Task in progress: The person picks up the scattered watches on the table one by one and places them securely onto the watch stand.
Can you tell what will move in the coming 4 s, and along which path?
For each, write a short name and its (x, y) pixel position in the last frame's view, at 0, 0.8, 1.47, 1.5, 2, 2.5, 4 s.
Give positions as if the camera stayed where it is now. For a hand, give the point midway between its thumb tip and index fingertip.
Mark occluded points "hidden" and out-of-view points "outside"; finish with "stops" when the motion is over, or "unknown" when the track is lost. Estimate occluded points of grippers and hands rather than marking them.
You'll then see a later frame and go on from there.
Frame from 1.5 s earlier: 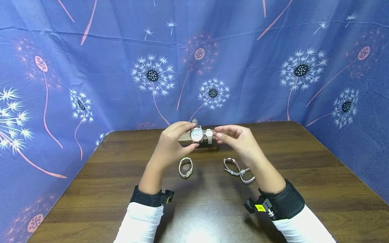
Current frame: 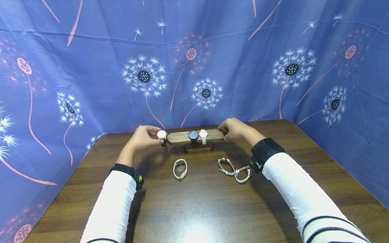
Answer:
white-faced watch with dark strap: (162, 136) (170, 138) (178, 137) (178, 138) (182, 138) stops
left hand: (164, 137) (172, 139) (181, 139) (181, 139) (185, 139) (186, 139) (175, 142)

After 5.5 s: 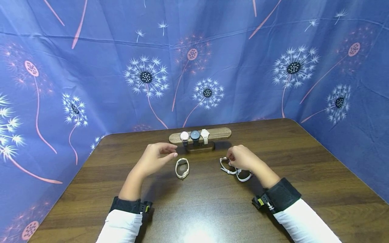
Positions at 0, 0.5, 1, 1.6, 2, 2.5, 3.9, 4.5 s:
white-faced watch with white strap: (227, 166) (228, 166) (226, 164) (211, 145) (203, 144) (197, 141) (206, 146) (228, 136)
left hand: (180, 153) (180, 153) (181, 153) (193, 147) (202, 144) (194, 140) (202, 144) (184, 139)
right hand: (233, 162) (235, 161) (233, 158) (222, 142) (215, 141) (208, 145) (209, 148) (232, 137)

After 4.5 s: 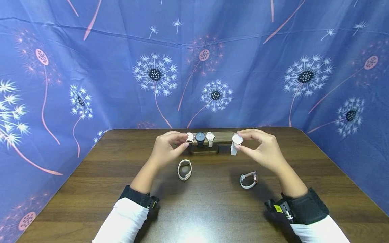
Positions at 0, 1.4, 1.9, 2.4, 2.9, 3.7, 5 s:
white-faced watch with white strap: (236, 141) (241, 136) (238, 135) (235, 136) (234, 137) (234, 137) (229, 137)
left hand: (191, 141) (182, 144) stops
right hand: (242, 143) (245, 136) (242, 137) (239, 138) (237, 138) (237, 138) (231, 141)

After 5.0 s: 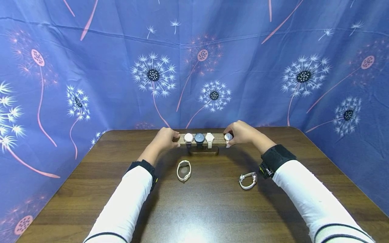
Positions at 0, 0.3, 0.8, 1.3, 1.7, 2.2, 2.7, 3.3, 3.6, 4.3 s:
white-faced watch with white strap: (228, 138) (223, 138) (220, 138) stops
left hand: (182, 142) (183, 141) (183, 141) (183, 141) (183, 141) (182, 143) (185, 141) (186, 159) (186, 169) (182, 162)
right hand: (230, 141) (225, 141) (221, 141) (220, 141) (221, 141) (221, 142) (225, 143) (225, 166) (225, 174) (216, 175)

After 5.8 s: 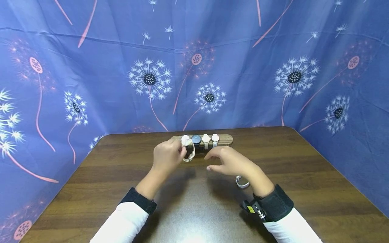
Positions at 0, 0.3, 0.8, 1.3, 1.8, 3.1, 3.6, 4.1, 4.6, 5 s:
cream watch: (188, 148) (190, 145) (195, 145) (202, 145) (199, 149) (171, 139) (160, 136) (165, 140) (170, 140) (172, 140)
left hand: (183, 150) (184, 146) (190, 150) (203, 149) (204, 150) (176, 139) (164, 137) (169, 141) (175, 141) (177, 142)
right hand: (210, 165) (205, 148) (205, 143) (210, 139) (204, 144) (231, 130) (231, 139) stops

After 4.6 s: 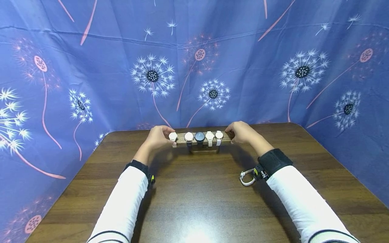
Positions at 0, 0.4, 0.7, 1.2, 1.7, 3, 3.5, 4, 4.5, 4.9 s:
left hand: (178, 139) (180, 139) (182, 140) (183, 140) (185, 140) (181, 137) (178, 139) (188, 158) (192, 163) (192, 165)
right hand: (233, 138) (234, 137) (233, 137) (234, 137) (233, 137) (238, 137) (247, 142) (253, 160) (258, 170) (258, 174)

